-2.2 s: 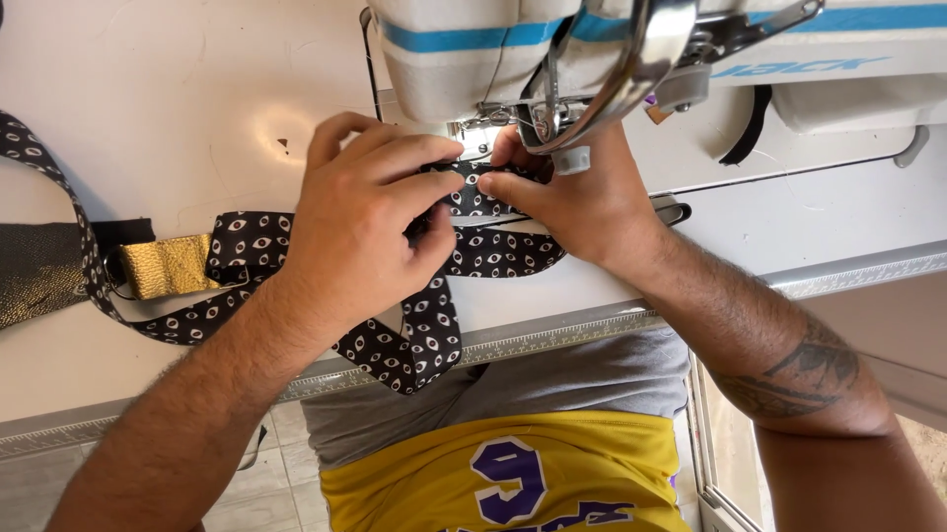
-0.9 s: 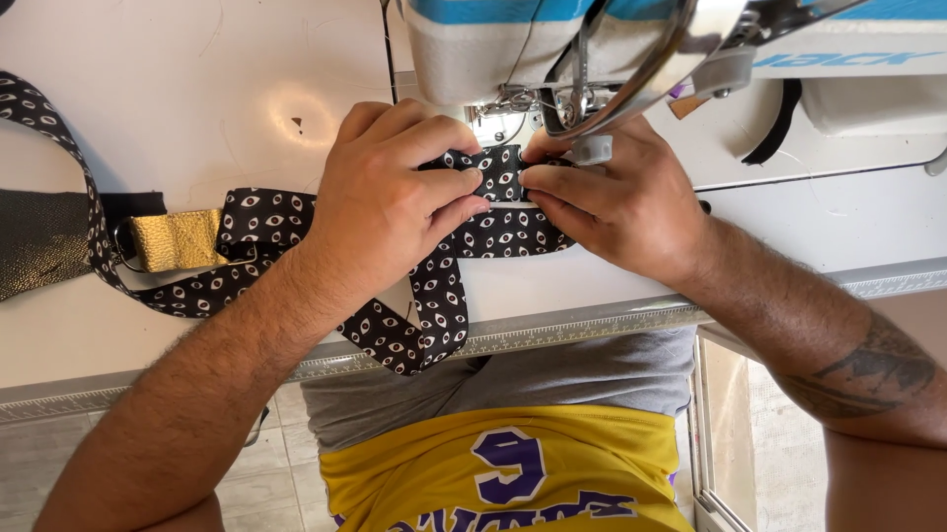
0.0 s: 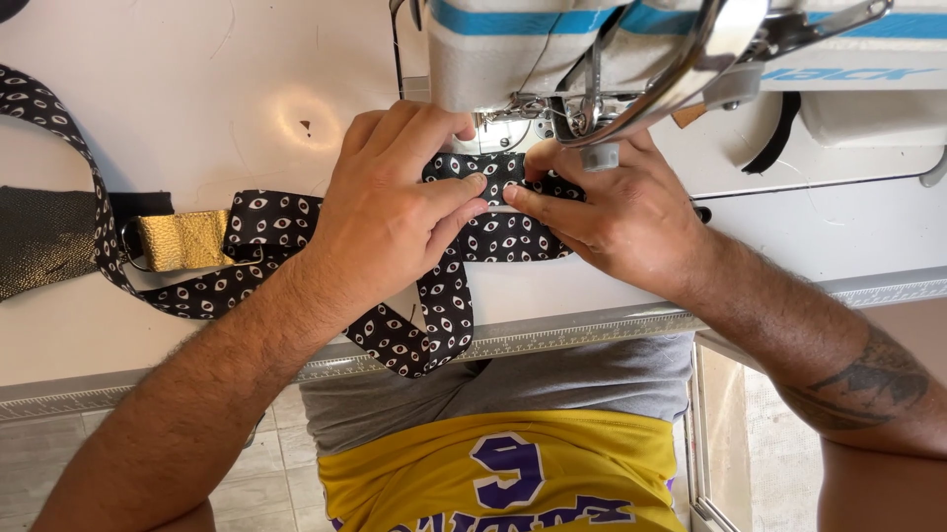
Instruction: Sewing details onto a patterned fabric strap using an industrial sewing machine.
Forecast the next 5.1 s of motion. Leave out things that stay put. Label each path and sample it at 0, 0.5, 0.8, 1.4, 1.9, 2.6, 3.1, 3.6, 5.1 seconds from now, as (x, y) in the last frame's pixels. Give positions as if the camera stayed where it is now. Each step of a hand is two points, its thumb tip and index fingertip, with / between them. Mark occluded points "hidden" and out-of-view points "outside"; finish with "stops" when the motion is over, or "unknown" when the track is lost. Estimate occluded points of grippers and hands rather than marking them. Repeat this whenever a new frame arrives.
black eye-patterned fabric strap with gold tab and clasp: (442, 276) (444, 274) (445, 272) (444, 273) (442, 272) (438, 271) (447, 254) (457, 240) (465, 239)
left hand: (489, 204)/(472, 193) (486, 196)/(473, 184) (487, 192)/(474, 180) (484, 197)/(466, 182) (482, 200)/(469, 181) (466, 186)/(464, 178) (480, 170)/(476, 160) (488, 153)/(475, 149) (489, 149)/(471, 142)
right hand: (532, 192)/(511, 193) (534, 181)/(545, 177) (531, 179)/(538, 172) (524, 194)/(516, 183) (529, 190)/(518, 183) (522, 189)/(518, 179) (527, 169)/(530, 154) (542, 156)/(532, 139) (519, 194)/(507, 182)

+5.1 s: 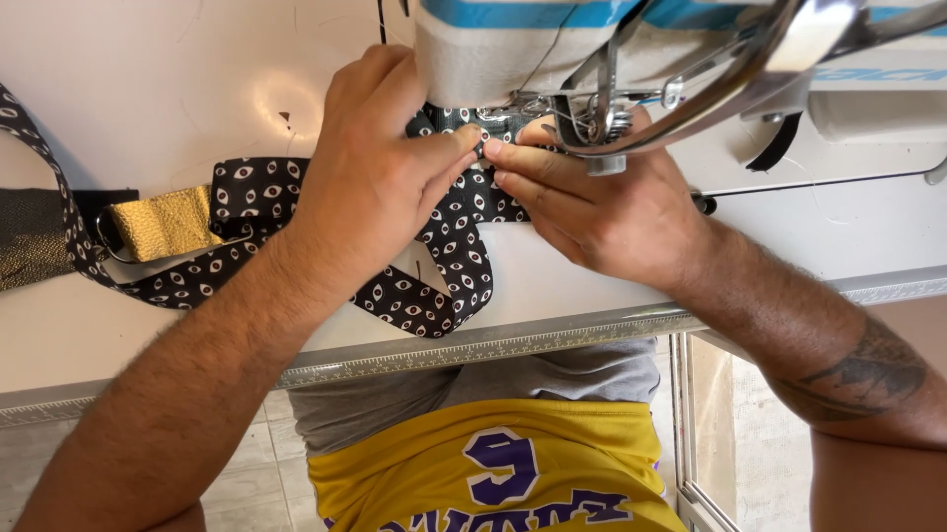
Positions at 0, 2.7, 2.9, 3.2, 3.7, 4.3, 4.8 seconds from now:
black eye-patterned fabric strap with gold tab and clasp: (456, 236) (444, 260) (445, 258) (441, 265) (446, 266) (447, 261) (448, 254)
left hand: (482, 140)/(462, 132) (441, 173)/(470, 146) (441, 180)/(473, 144) (438, 185)/(476, 149) (442, 174)/(465, 155) (448, 174)/(473, 149) (447, 166)/(472, 144)

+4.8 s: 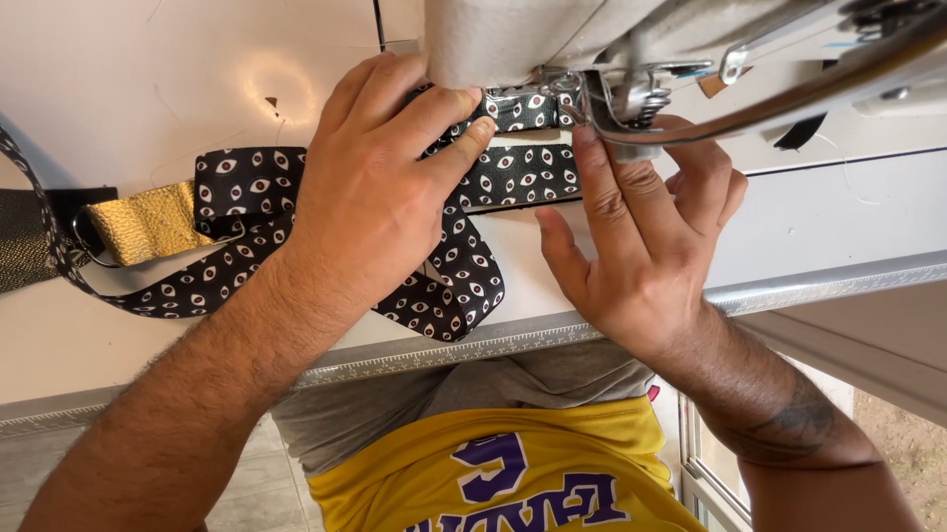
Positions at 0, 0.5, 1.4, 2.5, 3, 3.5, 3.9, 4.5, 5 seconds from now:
black eye-patterned fabric strap with gold tab and clasp: (462, 244) (463, 246) (462, 235) (458, 222) (458, 214) (462, 213) (464, 220) (436, 207) (495, 194)
left hand: (458, 148)/(485, 122) (455, 150)/(485, 122) (455, 136)/(482, 104) (463, 114)/(471, 92) (462, 101)/(474, 87) (464, 88)/(481, 86) (476, 114)/(478, 91) (405, 54)/(418, 36) (509, 222)/(477, 164)
right hand: (541, 202)/(583, 129) (549, 199)/(587, 132) (558, 196)/(589, 132) (565, 192)/(587, 130) (567, 199)/(600, 138) (589, 201)/(658, 138) (661, 145)/(651, 139) (577, 195)/(587, 158) (605, 140)/(580, 101)

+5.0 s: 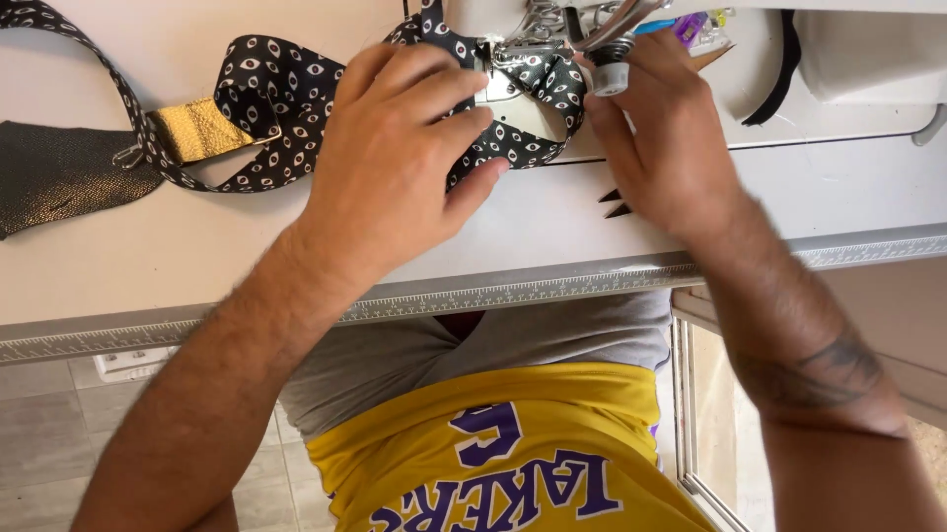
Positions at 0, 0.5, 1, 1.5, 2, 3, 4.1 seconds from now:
black eye-patterned fabric strap with gold tab and clasp: (496, 145) (445, 160) (509, 152) (509, 147) (508, 143) (510, 151) (515, 149)
left hand: (506, 169)/(480, 118) (415, 52)/(419, 44) (479, 136)/(495, 120) (472, 123)/(488, 117) (480, 132)/(490, 119) (494, 117)/(491, 113) (499, 120)/(500, 109)
right hand: (588, 97)/(567, 65) (551, 130)/(531, 122) (546, 124)/(523, 111) (546, 123)/(524, 116) (544, 131)/(521, 118) (551, 124)/(522, 104) (552, 112)/(519, 90)

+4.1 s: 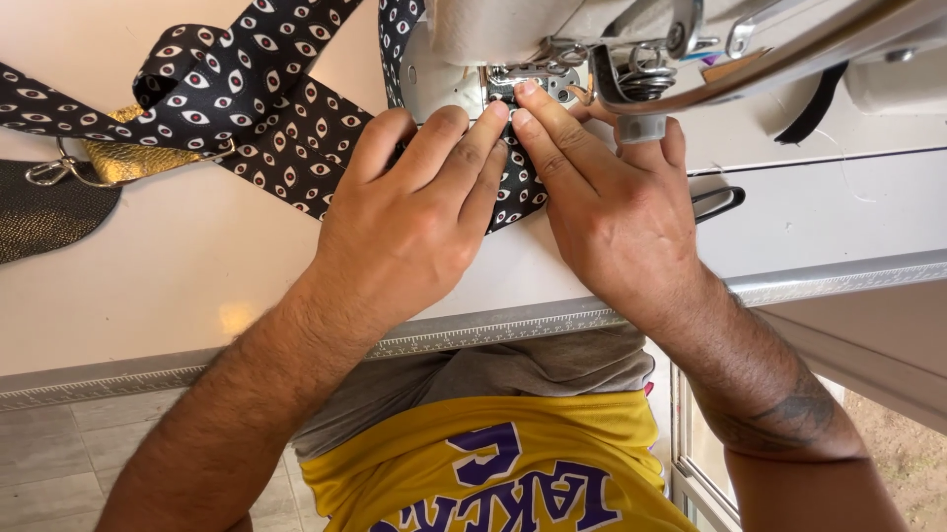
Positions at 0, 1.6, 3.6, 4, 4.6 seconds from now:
black eye-patterned fabric strap with gold tab and clasp: (515, 185) (343, 157) (524, 81) (499, 94) (525, 99)
left hand: (496, 157)/(497, 140) (530, 242)/(536, 167) unknown
right hand: (558, 139)/(519, 112) (609, 128)/(573, 97) (568, 104)/(650, 94) (550, 153)/(542, 122) (525, 179)/(520, 151)

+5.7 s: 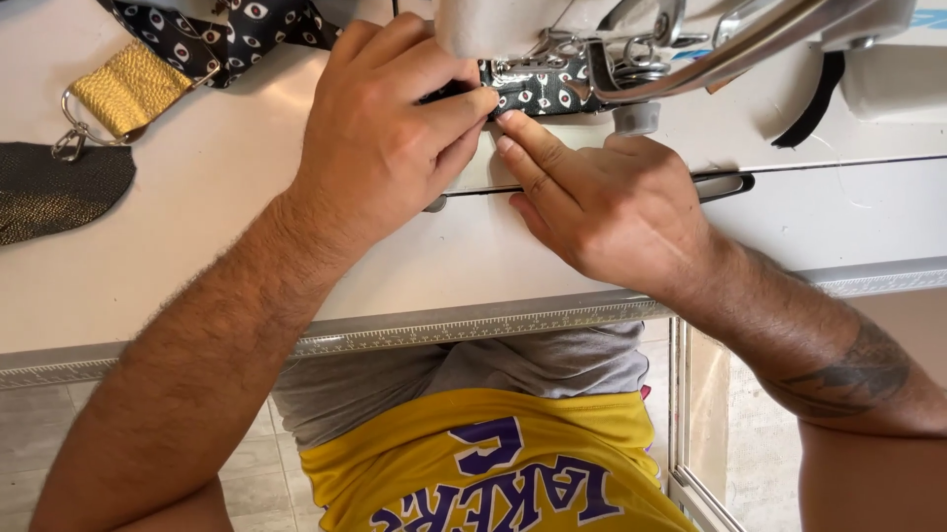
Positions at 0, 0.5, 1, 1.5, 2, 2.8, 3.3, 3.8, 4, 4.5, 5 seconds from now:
black eye-patterned fabric strap with gold tab and clasp: (518, 89) (515, 93) (519, 93) (511, 91) (510, 88) (484, 78) (476, 79) (465, 76) (463, 72) (277, 29) (271, 25)
left hand: (470, 98)/(477, 107) (486, 96)/(475, 114) (480, 96)/(472, 114) (482, 115)/(490, 111) (463, 119)/(492, 103) (459, 111)/(490, 89) (459, 117)/(483, 88) (456, 128)/(478, 80) (457, 123)/(476, 77) (454, 119)/(472, 70) (457, 107)/(476, 67)
right hand: (515, 184)/(507, 138) (512, 195)/(505, 147) (513, 205)/(514, 153) (511, 193)/(516, 145) (510, 190)/(519, 139) (517, 178)/(516, 122) (535, 160)/(531, 116) (531, 158)/(529, 113) (530, 156)/(526, 108) (531, 152)/(529, 103) (659, 137)/(722, 72)

